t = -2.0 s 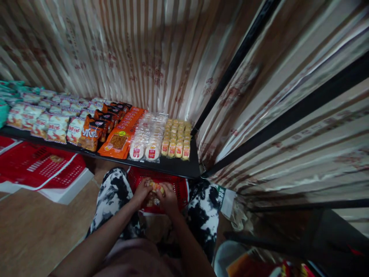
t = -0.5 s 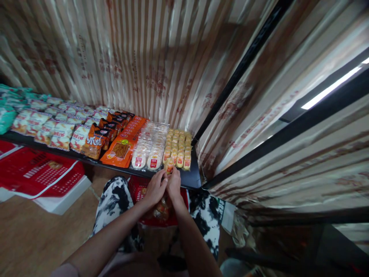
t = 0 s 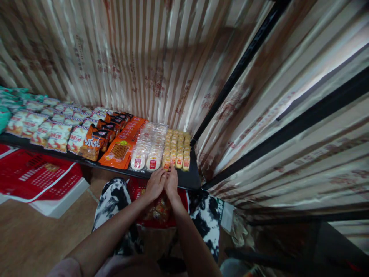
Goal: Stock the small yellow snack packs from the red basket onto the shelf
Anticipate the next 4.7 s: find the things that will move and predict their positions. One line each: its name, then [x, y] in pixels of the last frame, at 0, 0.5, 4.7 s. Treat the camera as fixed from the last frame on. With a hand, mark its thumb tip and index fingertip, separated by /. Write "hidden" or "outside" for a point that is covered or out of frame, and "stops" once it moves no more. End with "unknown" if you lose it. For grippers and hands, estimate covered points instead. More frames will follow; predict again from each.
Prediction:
left hand: [165, 177]/[168, 173] [167, 177]/[170, 172] [152, 198]/[151, 202]

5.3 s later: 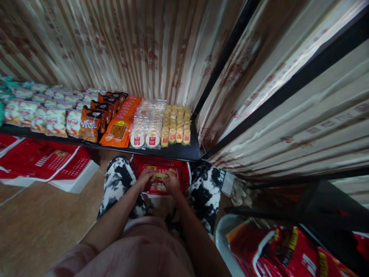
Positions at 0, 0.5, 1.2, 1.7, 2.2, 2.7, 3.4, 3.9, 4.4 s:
small yellow snack pack: [160, 175] [157, 177] [157, 178] [157, 178] [160, 176] [166, 169] [175, 151] [176, 143] [174, 139]
left hand: [156, 173]/[154, 172] [154, 172]/[152, 170] [155, 173]/[154, 168] [157, 173]/[156, 170] [159, 172]/[159, 168] [162, 168]/[162, 162] [170, 160]/[173, 154] [172, 153]/[173, 146] [172, 149]/[174, 144]
right hand: [163, 180]/[162, 175] [162, 181]/[159, 176] [159, 184]/[159, 178] [156, 183]/[160, 177] [159, 179]/[162, 175] [165, 172]/[168, 170] [174, 155]/[177, 153] [175, 146]/[178, 145] [175, 146]/[176, 140]

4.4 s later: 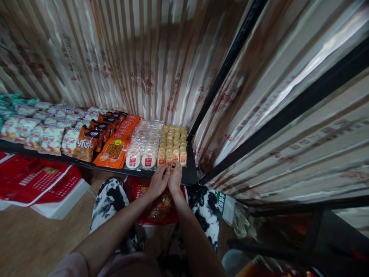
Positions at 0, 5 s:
left hand: [168, 173]/[170, 167] [148, 197]/[146, 192]
right hand: [171, 168]/[172, 162] [152, 203]/[150, 204]

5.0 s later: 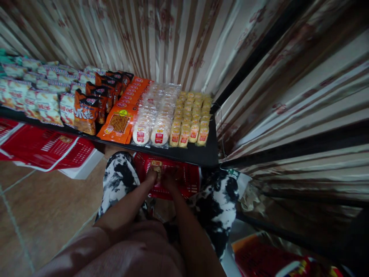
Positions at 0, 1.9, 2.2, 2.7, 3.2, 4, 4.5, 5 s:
small yellow snack pack: [158, 174] [167, 179] [166, 182] [169, 179] [174, 180] [194, 160] [199, 151] [197, 145]
left hand: [159, 171]/[157, 166] [161, 180]/[163, 171] [161, 186]/[165, 172] [163, 183]/[167, 173] [175, 185]/[174, 177] [186, 166]/[189, 158] [192, 159]/[197, 152] [182, 160]/[193, 150]
right hand: [163, 178]/[160, 178] [172, 181]/[170, 174] [173, 179]/[173, 175] [177, 180]/[178, 171] [178, 180]/[181, 168] [195, 168]/[197, 161] [195, 155]/[201, 148] unknown

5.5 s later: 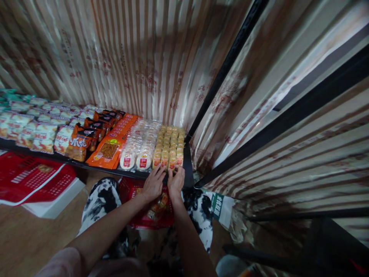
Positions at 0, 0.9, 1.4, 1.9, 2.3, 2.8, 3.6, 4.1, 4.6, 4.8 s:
left hand: [160, 182]/[168, 174] [160, 183]/[167, 174] [166, 179]/[172, 171] stops
right hand: [171, 169]/[173, 167] [171, 168]/[173, 166] [174, 170]/[173, 166] [176, 172]/[173, 166] [177, 173]/[175, 166] [179, 171]/[182, 161] [179, 173]/[180, 163] [178, 174]/[178, 164] [180, 175]/[177, 167] [179, 176]/[176, 168]

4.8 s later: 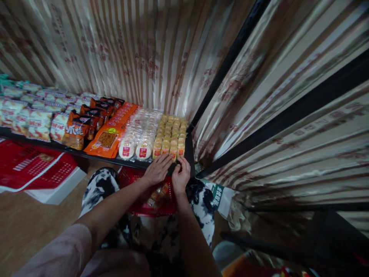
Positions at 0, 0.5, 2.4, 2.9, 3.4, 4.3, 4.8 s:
left hand: [167, 170]/[174, 161] [160, 181]/[166, 174] unknown
right hand: [181, 166]/[178, 158] [169, 175]/[163, 174] [155, 189]/[150, 188] [150, 189]/[147, 184] [157, 189]/[155, 183] [154, 198]/[152, 188] [152, 197]/[154, 189]

